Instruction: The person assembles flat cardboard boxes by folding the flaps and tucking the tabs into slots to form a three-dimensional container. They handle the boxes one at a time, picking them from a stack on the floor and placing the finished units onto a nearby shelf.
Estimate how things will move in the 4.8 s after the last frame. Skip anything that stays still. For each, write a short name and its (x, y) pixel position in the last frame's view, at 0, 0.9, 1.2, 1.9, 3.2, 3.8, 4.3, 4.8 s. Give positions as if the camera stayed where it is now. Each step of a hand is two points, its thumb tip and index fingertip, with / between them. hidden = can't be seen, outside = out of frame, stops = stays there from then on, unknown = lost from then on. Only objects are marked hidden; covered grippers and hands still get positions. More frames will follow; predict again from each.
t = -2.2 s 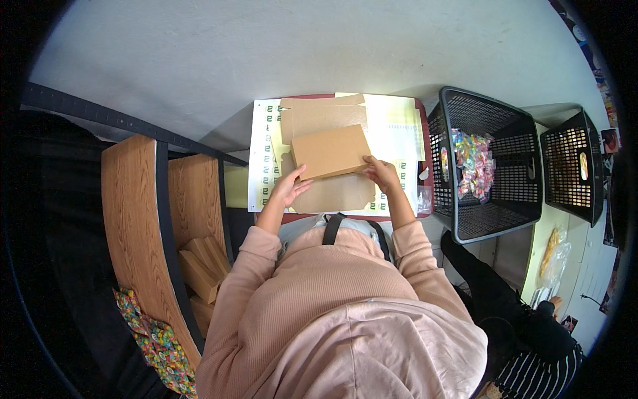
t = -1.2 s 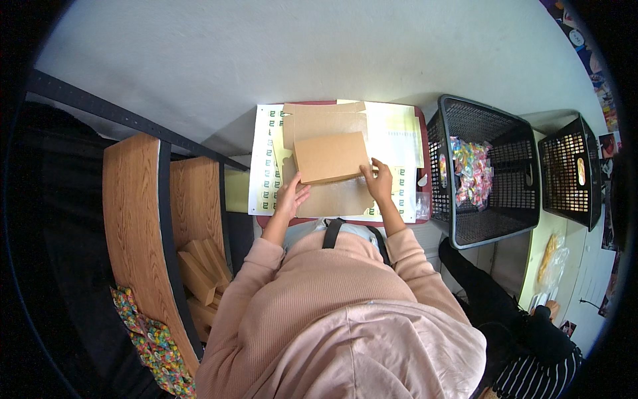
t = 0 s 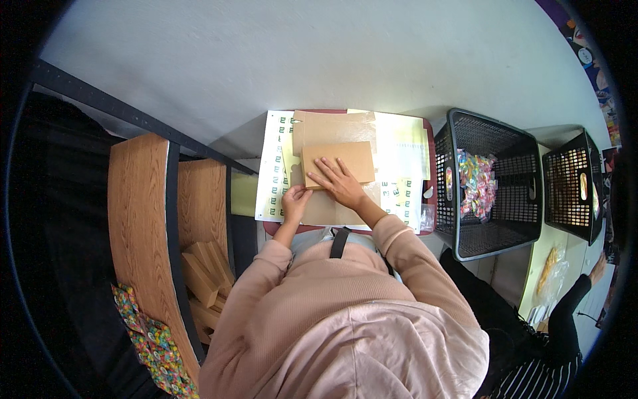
brown cardboard box: (338, 165) (331, 170) (329, 176) (321, 176) (315, 176) (266, 243) (277, 320) (324, 324)
left hand: (310, 191)/(306, 187) (328, 172)/(327, 167) (328, 174)/(326, 171) (321, 177)/(315, 174) (268, 190)/(282, 173) (239, 277)/(246, 256) (292, 349)/(292, 338) (343, 349)/(343, 335)
right hand: (327, 189)/(310, 171) (340, 183)/(346, 157) (339, 185)/(347, 164) (325, 186)/(334, 158) (349, 188)/(342, 184) (290, 263)/(285, 240) (277, 311)/(277, 303) (314, 315)/(317, 306)

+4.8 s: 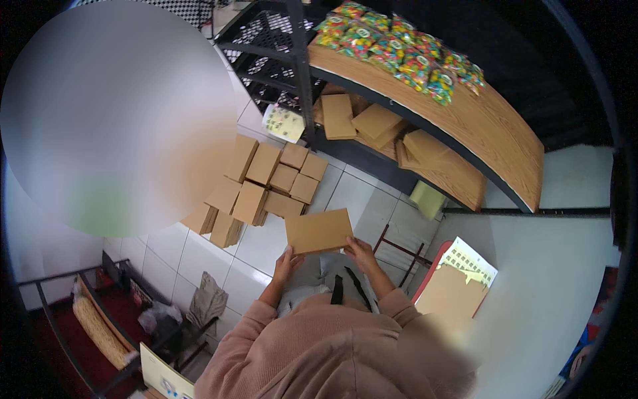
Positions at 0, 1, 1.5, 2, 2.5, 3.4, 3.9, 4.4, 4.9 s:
brown cardboard box: (319, 231) (312, 233) (324, 225) (333, 214) (354, 199) (336, 186) stops
brown cardboard box: (338, 116) (338, 116) (338, 116) (338, 116) (338, 116) (338, 116) (338, 116) (338, 118) (332, 142)
left hand: (290, 245)/(299, 247) (289, 241)/(292, 241) (305, 232)/(303, 227) (315, 222)/(314, 214) (314, 230)/(314, 220) (322, 231)/(319, 223) (317, 221)/(315, 211) (322, 217)/(318, 208) (314, 193)/(319, 188)
right hand: (349, 237)/(345, 237) (330, 240)/(331, 237) (338, 235)/(339, 229) (345, 224)/(351, 218) (361, 211)/(368, 211) (343, 196)/(350, 193) (384, 179)/(388, 176) (340, 138)/(337, 126) (343, 157)/(337, 150)

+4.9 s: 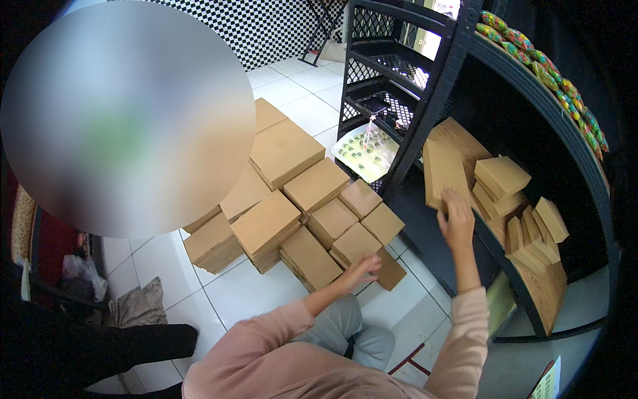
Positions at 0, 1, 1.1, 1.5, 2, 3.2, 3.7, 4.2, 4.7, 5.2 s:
brown cardboard box: (446, 176) (405, 306) (404, 298) (388, 272) (382, 268) (392, 263) (392, 263) (392, 263) (392, 263) hidden
brown cardboard box: (551, 219) (551, 219) (551, 219) (551, 219) (551, 219) (550, 242) (386, 299) (371, 328) (398, 276) (386, 267)
left hand: (370, 258)/(375, 255) (372, 322)/(368, 323) (370, 321)/(367, 323) (355, 304)/(356, 305) (351, 303)/(352, 302) (356, 305)/(360, 301) (355, 310)/(366, 305) (344, 318)/(351, 316) (345, 294)/(346, 294) (351, 301)/(351, 299)
right hand: (444, 213)/(445, 195) (402, 323)/(407, 322) (403, 319)/(408, 318) (391, 287)/(396, 286) (382, 280)/(388, 282) (530, 268)/(546, 252) (353, 332)/(360, 320) (395, 334)/(390, 330) (409, 286)/(407, 288) (395, 277)/(398, 279)

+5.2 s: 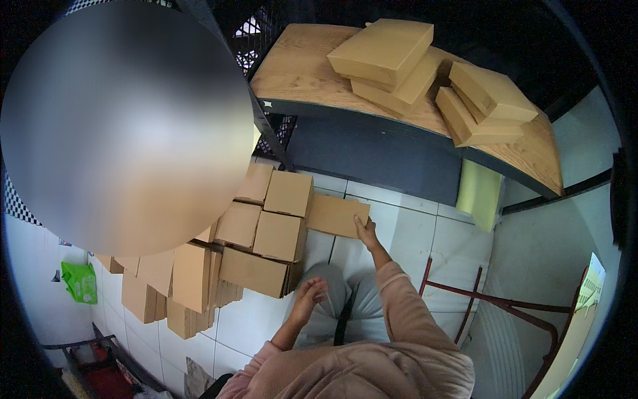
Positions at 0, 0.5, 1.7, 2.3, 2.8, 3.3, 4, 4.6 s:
brown cardboard box: (337, 215) (341, 234) (341, 234) (341, 234) (341, 234) hidden hidden hidden
brown cardboard box: (381, 51) (381, 51) (281, 303) (334, 329) (350, 221) (343, 214) (326, 269) (326, 269)
left hand: (317, 285)/(319, 279) (317, 284)/(320, 278) (281, 317)/(294, 282) (299, 328)/(310, 307) (285, 287)/(290, 275) (298, 284)/(301, 275) (302, 298)/(304, 288) (305, 295)/(307, 287)
right hand: (354, 217)/(360, 214) (438, 172)/(467, 163) (318, 332)/(299, 330) (371, 303)/(368, 288) (376, 218)/(377, 215) (370, 208)/(381, 210) (475, 143)/(494, 83) (464, 126)/(489, 84)

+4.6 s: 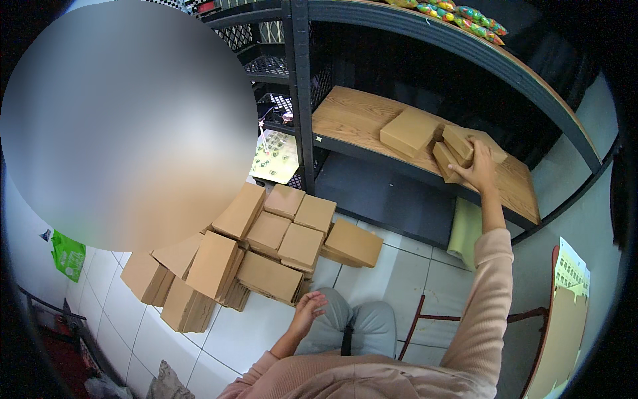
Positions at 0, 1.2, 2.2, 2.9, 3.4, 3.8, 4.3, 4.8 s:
brown cardboard box: (474, 147) (352, 290) (353, 297) (358, 239) (355, 241) stops
brown cardboard box: (411, 132) (411, 132) (411, 132) (411, 132) (411, 132) (411, 132) (411, 132) (404, 149)
left hand: (317, 297)/(318, 293) (323, 324)/(329, 300) (325, 303)/(326, 291) (318, 288)/(316, 285) (316, 289)/(315, 286) (315, 288)/(314, 285) (314, 289)/(314, 286) (322, 293)/(324, 288)
right hand: (453, 167)/(470, 138) (332, 328)/(326, 317) (378, 301)/(381, 293) (378, 242)/(379, 245) (384, 243)/(379, 245) (381, 243)/(378, 243) (398, 174)/(406, 150) (407, 182)/(400, 156)

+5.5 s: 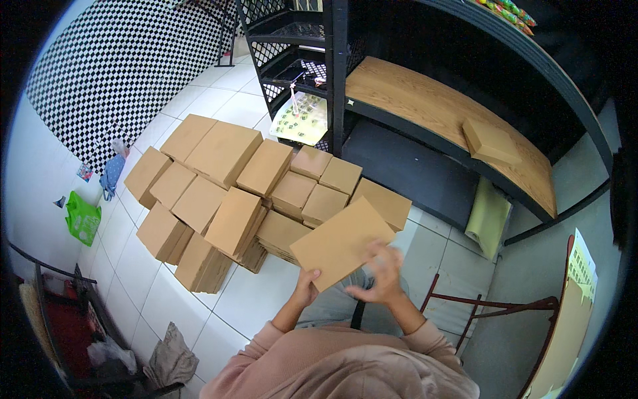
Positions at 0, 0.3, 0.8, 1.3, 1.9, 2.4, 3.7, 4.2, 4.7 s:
brown cardboard box: (342, 243) (364, 276) (356, 258) (366, 255) (388, 196) (334, 257) (289, 230) stops
brown cardboard box: (490, 142) (490, 142) (490, 142) (490, 142) (490, 142) (490, 142) (492, 145) (438, 188) (329, 259)
left hand: (316, 270)/(323, 254) (330, 288)/(336, 267) (327, 275)/(325, 253) (337, 263)/(337, 249) (333, 242)/(330, 237) (314, 264)/(302, 254) (299, 259)/(276, 250) (349, 269)/(344, 247) (307, 280)/(311, 265)
right hand: (352, 282)/(363, 255) (396, 276)/(395, 262) (387, 267)/(384, 256) (397, 262)/(392, 257) (413, 205)/(411, 207) (357, 271)/(361, 261) (484, 167)/(494, 141) (433, 214)/(427, 200) (346, 279)/(346, 250)

